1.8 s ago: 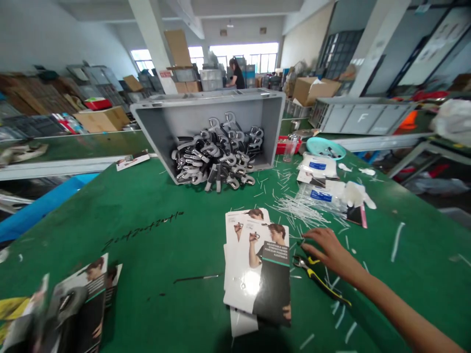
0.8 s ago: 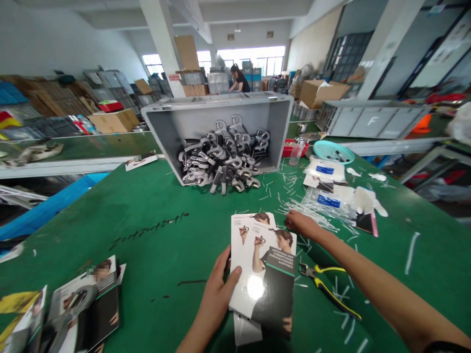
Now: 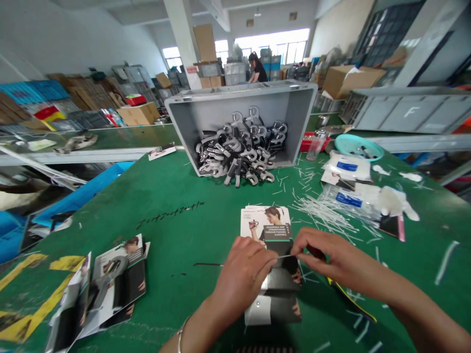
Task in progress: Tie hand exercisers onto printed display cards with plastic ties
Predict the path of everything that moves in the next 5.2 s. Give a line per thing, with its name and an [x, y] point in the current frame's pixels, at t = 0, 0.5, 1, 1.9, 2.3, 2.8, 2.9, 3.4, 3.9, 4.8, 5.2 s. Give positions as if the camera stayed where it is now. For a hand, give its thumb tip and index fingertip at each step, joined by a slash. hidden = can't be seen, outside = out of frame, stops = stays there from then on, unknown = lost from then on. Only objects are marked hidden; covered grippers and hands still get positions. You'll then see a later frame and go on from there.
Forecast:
printed display card: [271, 252] [268, 251] [239, 249] [239, 250] [239, 250] [237, 250] [237, 249] [235, 249] [239, 251] [253, 254] [257, 259]
white plastic tie: [288, 256] [287, 234] [259, 219] [241, 227] [236, 235] [231, 238] [232, 238] hidden hidden hidden hidden
white plastic tie: hidden hidden hidden hidden hidden hidden hidden hidden hidden [316, 197] [253, 218]
left hand: [273, 258]/[277, 256] [255, 249]/[246, 231] [222, 243]/[223, 236] [224, 255]/[225, 255] [219, 270]/[223, 267] unknown
right hand: [299, 255]/[294, 255] [279, 237]/[277, 240] [250, 224]/[255, 225] [237, 233]/[235, 235] [235, 236]/[233, 239] [237, 236]/[232, 239] [238, 237]/[231, 241] [232, 240]/[232, 242] [304, 214]/[303, 216] [315, 192]/[314, 194] [246, 221]/[247, 223]

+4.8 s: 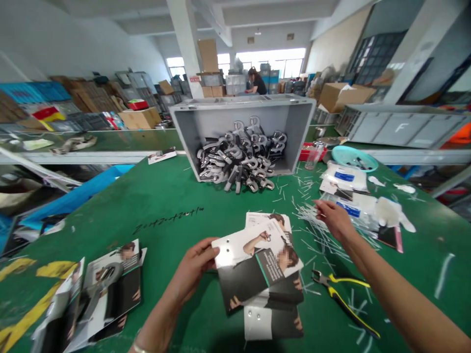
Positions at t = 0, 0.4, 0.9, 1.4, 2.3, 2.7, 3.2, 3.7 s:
white plastic tie: [318, 206] [256, 225] [256, 233] [243, 238] [240, 238] [241, 237] [237, 242] [234, 249]
left hand: [222, 248]/[226, 242] [230, 248]/[235, 243] [225, 244]/[230, 242] [234, 251]/[231, 247] [232, 278]/[241, 277] [231, 263]/[238, 255] [238, 258]/[239, 249] [237, 253]/[234, 244]
right hand: [317, 201]/[315, 203] [251, 228]/[251, 230] [253, 233]/[249, 231] [242, 241]/[240, 243] [241, 239]/[240, 242] [242, 238]/[240, 241] [244, 243]/[236, 245] [241, 249]/[239, 243]

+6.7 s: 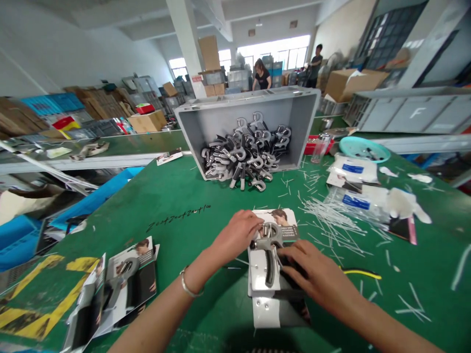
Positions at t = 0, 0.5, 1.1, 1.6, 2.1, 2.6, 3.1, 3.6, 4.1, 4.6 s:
white plastic tie: [239, 265] [239, 265] [239, 265] [239, 265] [239, 265] [239, 265] [237, 255] [249, 261] [264, 269] [263, 264]
left hand: [262, 226]/[267, 227] [274, 237]/[277, 239] [274, 238]/[276, 237] [274, 238]/[277, 240] [271, 234]/[272, 237] [283, 279]/[281, 267] [262, 275]/[228, 241] [251, 268]/[252, 252] [261, 272]/[267, 265] [260, 265]/[264, 265]
right hand: [288, 263]/[280, 253] [280, 238]/[279, 243] [277, 247]/[277, 254] [276, 248]/[275, 253] [276, 240]/[272, 237] [278, 240]/[276, 235] [276, 274]/[277, 274] [279, 267]/[281, 271] [268, 268]/[270, 272] [268, 265]/[270, 268]

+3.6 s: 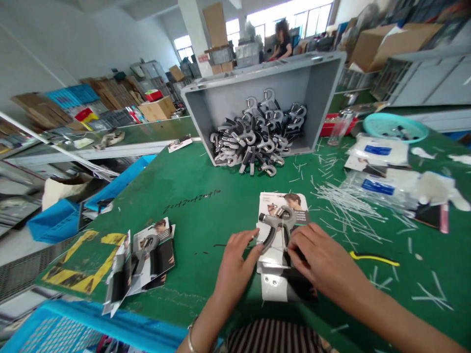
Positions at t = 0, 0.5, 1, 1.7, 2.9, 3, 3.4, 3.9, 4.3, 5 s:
printed display card: [286, 231] [286, 231] [286, 231] [286, 231] [286, 231] [286, 231] [286, 231] [286, 231] [291, 233] [271, 231]
grey hand exerciser: [279, 229] [279, 229] [277, 228] [278, 229] [281, 228] [281, 229] [280, 229] [285, 233] [287, 234] [267, 228]
yellow-handled cutting pliers: [366, 265] [366, 265] [366, 265] [366, 265] [366, 265] [366, 265] [366, 265] [366, 265] [358, 264] [293, 222]
white plastic tie: [258, 241] [272, 248] [272, 243] [274, 244] [279, 250] [280, 250] [282, 249] [292, 252] hidden hidden
left hand: [260, 247]/[261, 233] [269, 251]/[276, 245] [269, 245]/[273, 245] [271, 244]/[274, 244] [276, 256]/[281, 254] [274, 261]/[282, 253] [273, 263]/[280, 247] [278, 253]/[278, 240] [272, 254]/[268, 239] [252, 226]/[253, 225]
right hand: [287, 247]/[290, 252] [277, 248]/[279, 251] [277, 245]/[278, 248] [279, 245]/[279, 249] [283, 249]/[283, 251] [283, 250]/[282, 251] [291, 252]/[291, 259] [301, 259]/[302, 264] [363, 280]/[362, 251] [310, 222]/[281, 209]

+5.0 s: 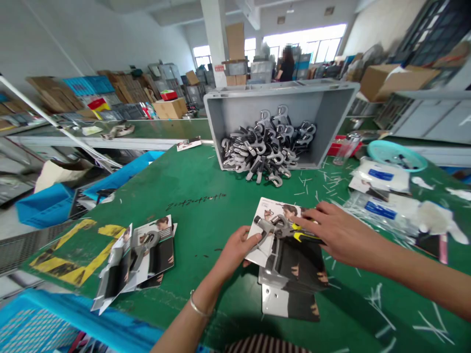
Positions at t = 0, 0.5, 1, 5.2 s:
stack of printed display cards: [291, 282] [291, 282] [291, 282] [289, 272]
yellow-handled cutting pliers: [303, 234] [290, 231] [294, 230] [356, 293]
left hand: [262, 234]/[261, 233] [262, 230]/[259, 229] [263, 232]/[262, 232] [298, 240]/[284, 222]
right hand: [319, 237]/[292, 220] [305, 224]/[282, 220] [309, 229]/[292, 226] outside/[369, 349]

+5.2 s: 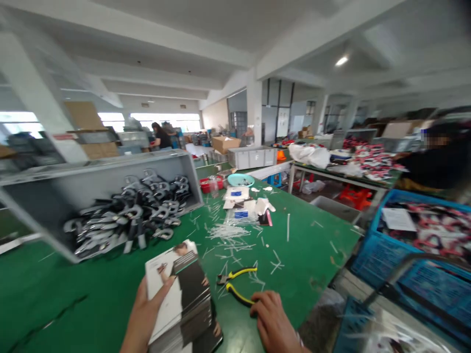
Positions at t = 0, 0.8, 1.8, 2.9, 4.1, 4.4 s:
printed display card: [175, 288] [178, 281] [171, 280] [132, 320] [140, 318] [133, 320]
white plastic tie: hidden hidden [191, 266] [145, 282] [131, 299] [119, 309]
left hand: [170, 278]/[160, 271] [160, 277]/[147, 272] [157, 290]/[147, 283] [97, 338]/[115, 327] [132, 327]/[130, 330] [127, 324]/[127, 319]
right hand: [261, 318]/[251, 316] [245, 231]/[245, 234] [188, 266]/[191, 274] [135, 292]/[137, 295] [133, 298]/[131, 301] [133, 302]/[121, 315]

